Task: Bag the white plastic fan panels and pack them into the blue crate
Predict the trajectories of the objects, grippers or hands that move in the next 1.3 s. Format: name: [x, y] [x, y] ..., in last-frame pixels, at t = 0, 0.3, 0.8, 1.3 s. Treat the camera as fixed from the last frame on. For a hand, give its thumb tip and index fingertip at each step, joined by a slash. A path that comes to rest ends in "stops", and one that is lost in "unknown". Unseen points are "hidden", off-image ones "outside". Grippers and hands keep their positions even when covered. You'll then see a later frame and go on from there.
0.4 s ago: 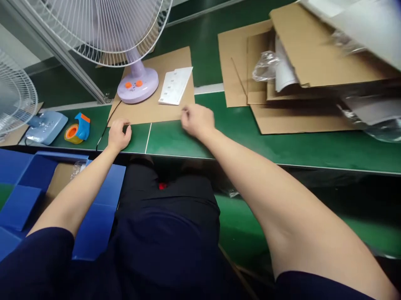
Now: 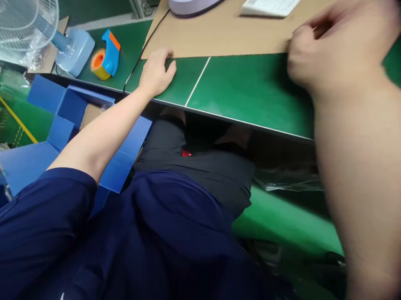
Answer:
left hand: [162, 77]/[154, 82] [162, 63]/[164, 76] [171, 65]/[172, 58] [168, 65]/[171, 60]

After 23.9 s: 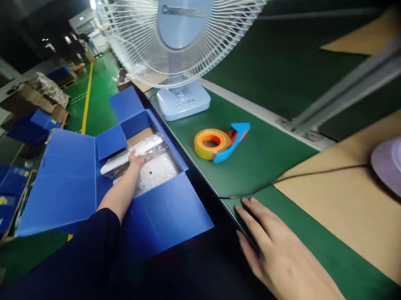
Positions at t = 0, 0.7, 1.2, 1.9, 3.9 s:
long white plastic fan panel: [133, 156] [135, 147] [138, 151] [133, 157] [133, 157]
left hand: [138, 149]/[140, 148] [135, 143]/[142, 149] [147, 155]/[145, 158] [198, 187]/[196, 185] unknown
right hand: [239, 234]/[235, 208] [248, 227]/[241, 206] [249, 228]/[243, 207] [247, 239]/[245, 224] unknown

